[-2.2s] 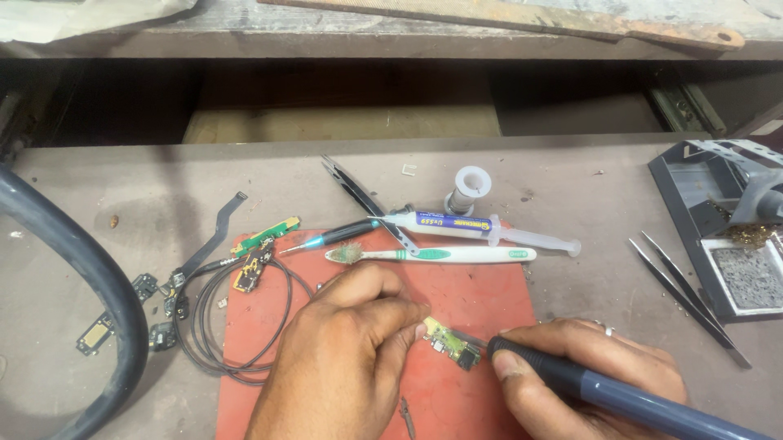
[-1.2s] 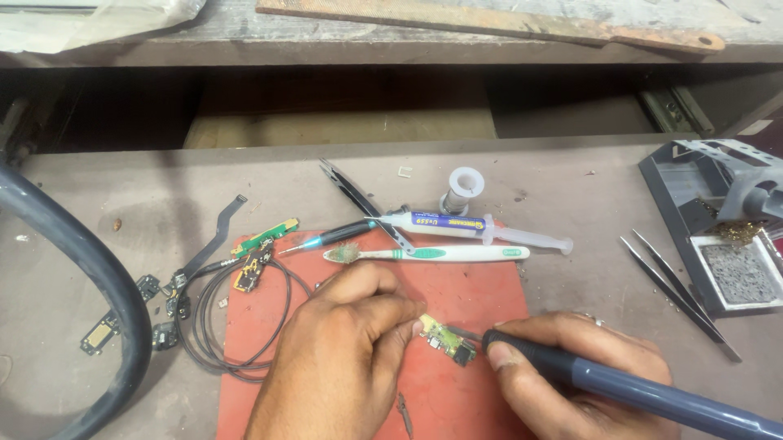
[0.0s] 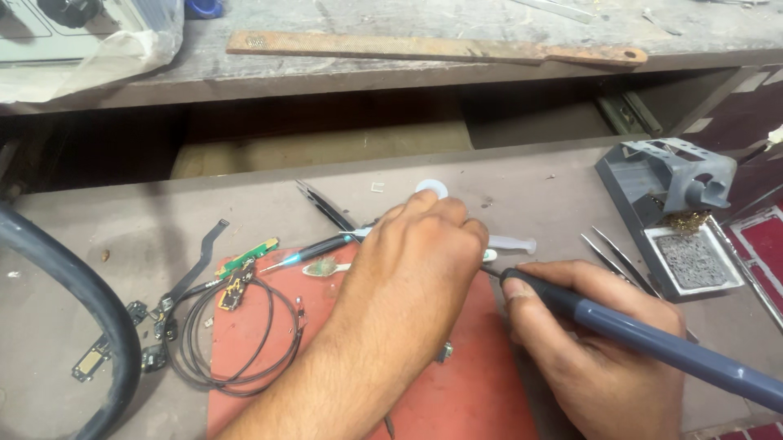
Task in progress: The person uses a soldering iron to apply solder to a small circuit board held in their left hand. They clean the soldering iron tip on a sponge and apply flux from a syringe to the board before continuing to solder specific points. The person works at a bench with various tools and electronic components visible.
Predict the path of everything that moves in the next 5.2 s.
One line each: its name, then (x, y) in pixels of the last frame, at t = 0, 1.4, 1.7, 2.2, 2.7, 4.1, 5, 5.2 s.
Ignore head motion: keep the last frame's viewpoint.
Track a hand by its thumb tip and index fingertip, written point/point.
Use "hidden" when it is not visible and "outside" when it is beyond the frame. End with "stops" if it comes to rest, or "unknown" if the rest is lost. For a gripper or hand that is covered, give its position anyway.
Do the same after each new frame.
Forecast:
blue-handled soldering iron: (624, 330) (609, 352) (600, 352) (589, 356) (587, 359) stops
flux syringe: (499, 242) (328, 260) (295, 284) (285, 289) stops
left hand: (456, 264)/(463, 255) (300, 252)/(345, 216) (176, 255)/(305, 277) (112, 272)/(277, 309) (138, 265)/(283, 305) (142, 265)/(263, 316) stops
right hand: (517, 289)/(520, 272) (511, 323)/(511, 309) (504, 325)/(504, 309) (492, 332)/(490, 318) (482, 341)/(484, 335) (481, 348)/(481, 339) stops

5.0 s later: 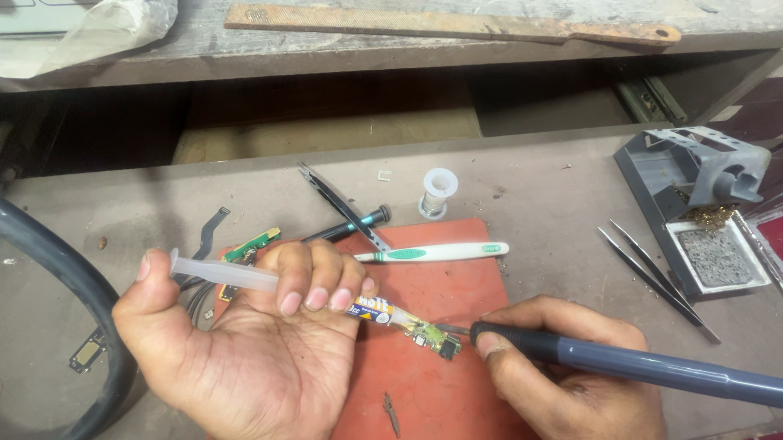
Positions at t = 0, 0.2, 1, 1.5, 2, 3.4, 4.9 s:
blue-handled soldering iron: (604, 361) (605, 359) (605, 359) (605, 358) (606, 358) (615, 359) (589, 365)
flux syringe: (294, 287) (294, 286) (294, 285) (296, 284) (284, 281) (536, 233) (451, 235)
left hand: (139, 255)/(265, 309) (139, 257)/(262, 312) (137, 255)/(262, 309) (140, 255)/(268, 310) (121, 259)/(256, 305) (486, 256)/(495, 239) (382, 334)/(390, 313)

